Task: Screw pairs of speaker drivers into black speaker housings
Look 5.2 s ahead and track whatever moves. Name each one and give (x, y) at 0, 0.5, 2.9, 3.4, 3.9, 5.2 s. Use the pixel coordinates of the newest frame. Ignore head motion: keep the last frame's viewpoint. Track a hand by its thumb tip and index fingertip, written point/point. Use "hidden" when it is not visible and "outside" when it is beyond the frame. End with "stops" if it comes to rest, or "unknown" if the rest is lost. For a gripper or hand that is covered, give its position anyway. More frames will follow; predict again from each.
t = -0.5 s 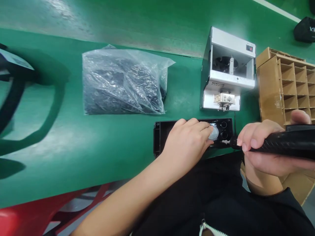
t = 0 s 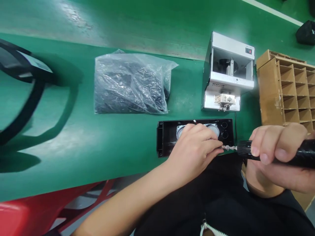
black electric screwdriver: (285, 151) hidden hidden (271, 78) (231, 116) (219, 144)
left hand: (223, 148)/(220, 147) (219, 144)/(215, 151) (207, 143)/(205, 138) (208, 151)/(202, 139) (205, 151)/(198, 143) (208, 152)/(197, 147)

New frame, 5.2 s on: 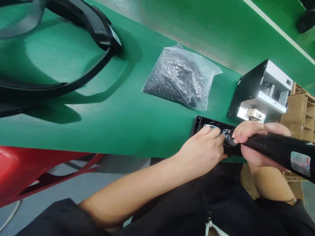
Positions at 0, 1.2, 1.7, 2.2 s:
black electric screwdriver: (278, 150) outside outside hidden
left hand: (226, 155)/(217, 147) (222, 151)/(217, 145) (222, 151)/(218, 147) (217, 151)/(217, 147)
right hand: (267, 164)/(273, 127) outside outside unknown

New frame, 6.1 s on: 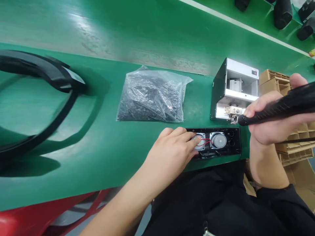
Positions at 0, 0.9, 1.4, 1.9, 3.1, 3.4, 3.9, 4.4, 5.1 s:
black electric screwdriver: (283, 106) (252, 115) (248, 111) (250, 125) (301, 99) (298, 93) (296, 116) (251, 164) (240, 153)
right hand: outside/(292, 75) (267, 144)/(235, 101) (263, 135)/(230, 100) (247, 147)/(214, 114) outside/(303, 78) outside/(284, 78) outside/(299, 85) (314, 211)/(256, 145) (292, 180)/(241, 133)

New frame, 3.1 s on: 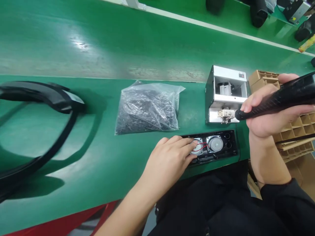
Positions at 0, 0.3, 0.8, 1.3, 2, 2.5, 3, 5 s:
black electric screwdriver: (281, 98) (273, 93) (273, 115) (239, 165) (230, 155) (231, 153) (223, 155) (231, 177)
right hand: outside/(280, 77) (294, 103)/(262, 80) outside/(273, 86) (297, 205)/(239, 147) (276, 177)/(227, 136) (286, 177)/(232, 134) (255, 186)/(225, 134) (239, 214)/(212, 158)

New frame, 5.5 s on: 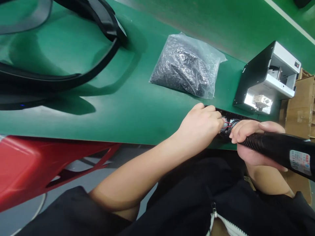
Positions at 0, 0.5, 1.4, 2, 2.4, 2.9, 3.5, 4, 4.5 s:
black electric screwdriver: (285, 150) (288, 150) outside outside outside (296, 94) (292, 96) (306, 112) (312, 122)
black speaker housing with two drivers: (227, 127) (227, 127) (242, 129) (243, 129) (242, 128) (240, 128) (240, 128) (242, 126) (242, 127)
left hand: (219, 124)/(219, 125) (219, 127)/(219, 124) (236, 131)/(236, 126) (230, 137)/(232, 137) (232, 138)/(232, 138) (230, 139)/(231, 139) (232, 139)/(231, 139) (228, 129)/(230, 119) (234, 126)/(231, 128)

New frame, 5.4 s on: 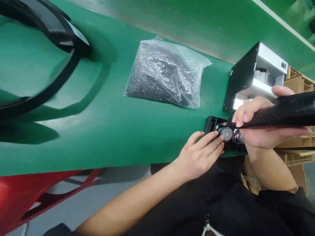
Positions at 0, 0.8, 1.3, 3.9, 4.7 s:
black electric screwdriver: (280, 113) (281, 116) hidden outside outside
left hand: (222, 148)/(224, 147) (222, 148)/(224, 147) (222, 147)/(223, 146) (213, 145)/(219, 139) (214, 145)/(219, 139)

